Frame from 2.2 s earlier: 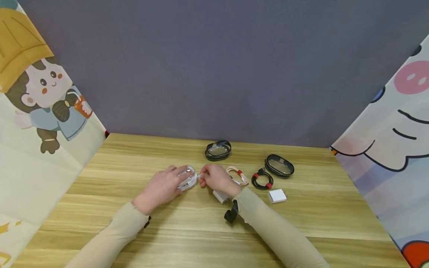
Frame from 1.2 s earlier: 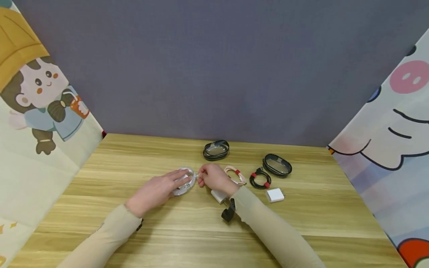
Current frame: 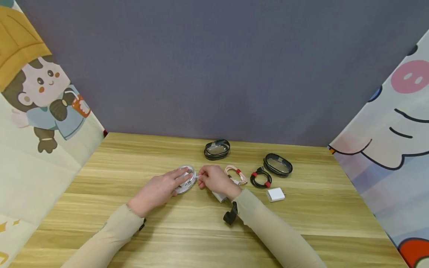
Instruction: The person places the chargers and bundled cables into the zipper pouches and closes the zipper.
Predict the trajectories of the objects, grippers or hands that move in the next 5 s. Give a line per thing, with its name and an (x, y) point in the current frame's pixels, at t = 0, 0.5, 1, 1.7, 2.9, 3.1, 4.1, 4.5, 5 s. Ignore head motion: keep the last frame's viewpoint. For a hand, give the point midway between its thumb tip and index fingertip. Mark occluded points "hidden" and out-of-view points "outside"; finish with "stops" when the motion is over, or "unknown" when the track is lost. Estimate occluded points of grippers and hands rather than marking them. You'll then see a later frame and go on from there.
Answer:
white zipper pouch with clear lid: (184, 179) (183, 178) (181, 175) (179, 165) (175, 163) stops
coiled pale pink cable with red strap: (235, 176) (235, 176) (235, 176) (235, 176) (235, 176) (235, 176) (235, 175) (235, 174) (233, 167)
left hand: (185, 185) (185, 183) (186, 179) (188, 169) (214, 151) (215, 151) stops
right hand: (199, 179) (199, 178) (207, 174) (223, 173) (246, 169) (245, 170) (238, 171) (240, 170) (239, 165)

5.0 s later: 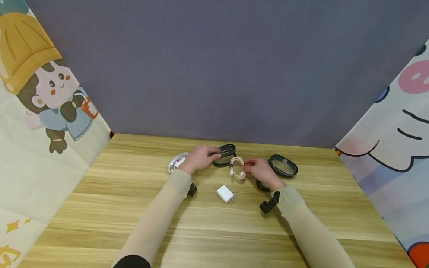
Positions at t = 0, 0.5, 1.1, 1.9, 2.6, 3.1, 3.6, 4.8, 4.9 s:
coiled pale pink cable with red strap: (238, 167) (232, 160) (226, 161) stops
right hand: (244, 166) (237, 158) (237, 157) (233, 161) (229, 164) (231, 163) (232, 162) (227, 194) (227, 195)

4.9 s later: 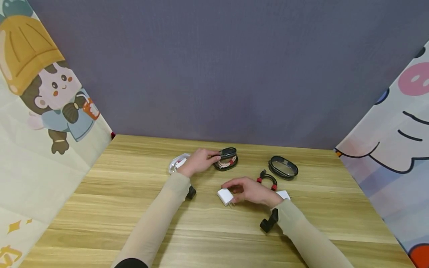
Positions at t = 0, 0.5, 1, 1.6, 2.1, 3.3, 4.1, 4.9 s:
black zipper pouch with clear lid: (225, 159) (225, 159) (226, 160) (226, 160) (227, 160) (228, 162) (226, 166) (227, 168)
white wall charger: (225, 196) (227, 190) (233, 168) (230, 161) (229, 161) (229, 160) (229, 164) (229, 168)
left hand: (222, 155) (222, 155) (222, 156) (224, 156) (225, 157) (228, 169) (221, 172) (221, 178)
right hand: (228, 196) (230, 190) (237, 170) (233, 163) (232, 163) (243, 158) (241, 160) (236, 161)

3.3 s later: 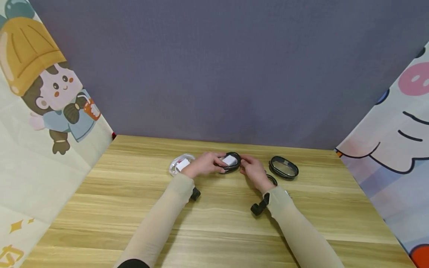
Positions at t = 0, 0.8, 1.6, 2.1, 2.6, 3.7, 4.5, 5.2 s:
white wall charger: (229, 160) (229, 164) (229, 168) (227, 169) (227, 168) (227, 168) (230, 169) hidden
left hand: (228, 170) (221, 172) (221, 178) (219, 178) (225, 172) (225, 174) (228, 175) (230, 173)

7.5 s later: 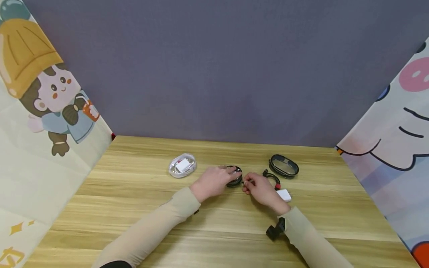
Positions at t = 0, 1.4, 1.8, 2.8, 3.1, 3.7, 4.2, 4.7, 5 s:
right hand: (246, 185) (249, 183) (248, 185) (245, 189) (242, 192) (238, 194) (245, 189) (246, 184) (246, 185)

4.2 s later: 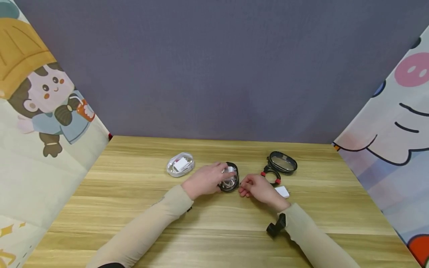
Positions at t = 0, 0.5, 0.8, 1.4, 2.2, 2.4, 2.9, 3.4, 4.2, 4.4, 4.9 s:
right hand: (244, 187) (244, 182) (245, 184) (244, 187) (244, 191) (244, 194) (241, 197) (244, 193) (245, 182) (245, 184) (245, 187)

